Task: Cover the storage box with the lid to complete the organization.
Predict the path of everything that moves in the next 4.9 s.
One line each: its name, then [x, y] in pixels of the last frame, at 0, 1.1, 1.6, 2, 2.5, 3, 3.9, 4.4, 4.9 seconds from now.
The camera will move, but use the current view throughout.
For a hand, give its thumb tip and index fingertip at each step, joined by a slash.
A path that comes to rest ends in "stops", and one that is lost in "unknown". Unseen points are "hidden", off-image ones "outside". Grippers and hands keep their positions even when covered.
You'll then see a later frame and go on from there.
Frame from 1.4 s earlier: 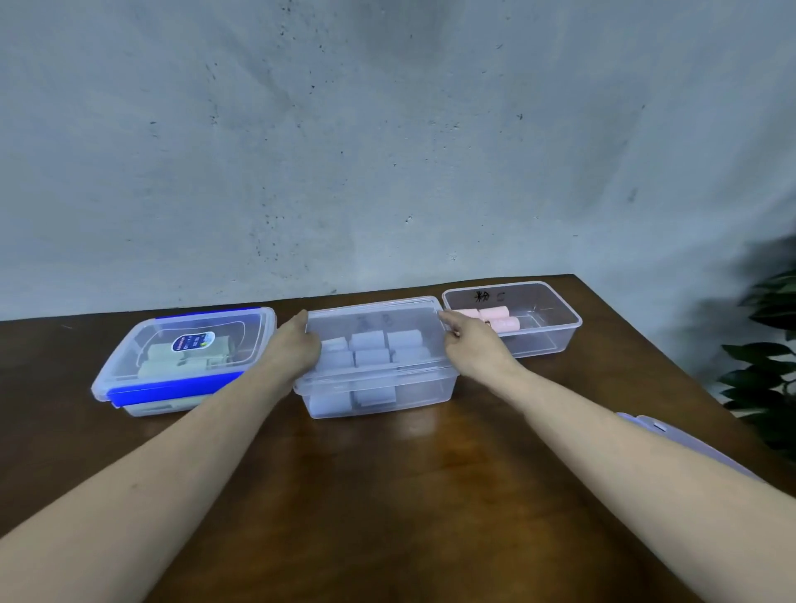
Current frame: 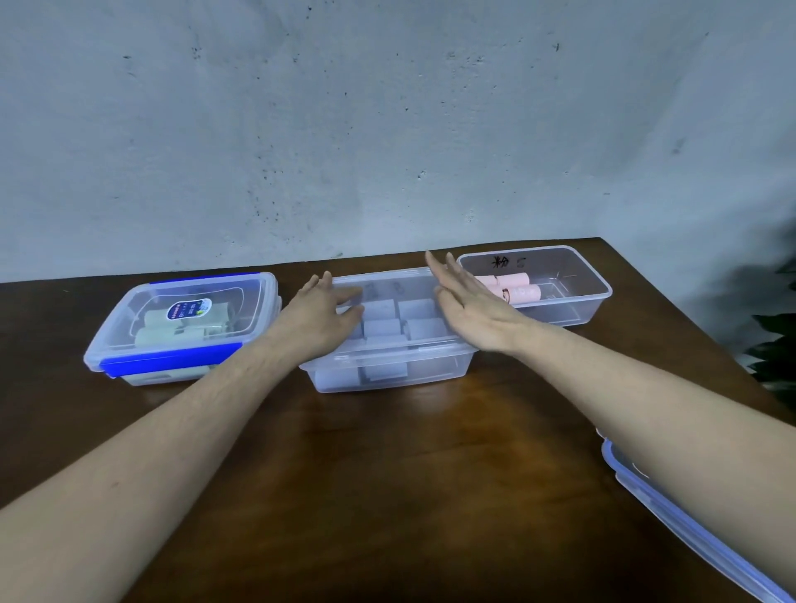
large translucent white lid: [387, 312] [384, 317] [377, 328] [378, 330] [376, 326] [374, 326] [350, 299] [339, 301] [339, 301]
large clear box with pale blue rolls: [389, 356] [389, 356] [389, 356] [389, 356] [389, 356] [374, 375] [354, 339] [336, 336] [336, 336]
clear lid with light blue rim: [690, 520] [690, 520] [690, 520] [690, 520] [690, 520] [690, 520] [690, 520] [690, 520] [761, 522]
left hand: [360, 301]/[357, 282] [328, 299]/[332, 278] [319, 299]/[328, 283] [317, 301]/[330, 290] [299, 318]/[294, 312] [318, 315]/[298, 298] [298, 290]/[285, 273] [455, 346]/[467, 316] [616, 474]/[661, 442]
right hand: [439, 289]/[428, 255] [466, 302]/[451, 269] [463, 310]/[437, 274] [463, 313]/[439, 282] [445, 303]/[444, 281] [423, 302]/[438, 274] [407, 272]/[412, 254] [560, 385]/[546, 358] [683, 545]/[660, 457]

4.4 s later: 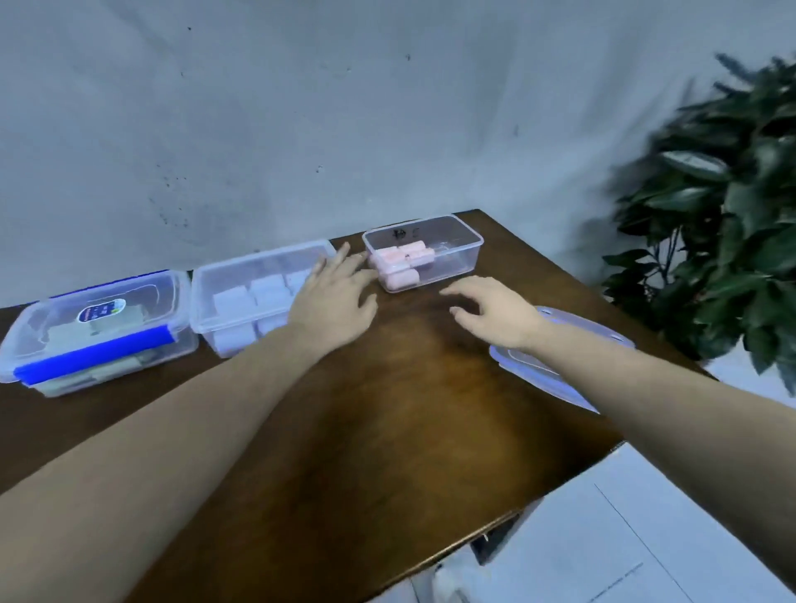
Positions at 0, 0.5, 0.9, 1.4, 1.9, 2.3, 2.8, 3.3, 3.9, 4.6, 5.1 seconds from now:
clear lid with light blue rim: [562, 358] [598, 362] [613, 321] [511, 236] [441, 214] [437, 226] [443, 228] [440, 230] [437, 232] [439, 231] [426, 235]
left hand: [370, 295]/[376, 272] [502, 365]/[528, 336] [493, 332]/[524, 321] [423, 242]/[410, 213] [381, 218]/[373, 210] [389, 236]/[372, 227] [386, 243]/[373, 230] [381, 235]/[370, 230] [381, 240]/[367, 253] [458, 255]/[449, 240] [448, 261]/[444, 242]
right hand: [452, 309]/[441, 293] [547, 395]/[532, 349] [559, 336]/[525, 333] [509, 223]/[510, 221] [465, 203]/[464, 196] [460, 217]/[457, 210] [467, 220]/[460, 214] [468, 216]/[471, 224] [468, 214]/[474, 235] [441, 225]/[415, 218] [403, 221]/[401, 232]

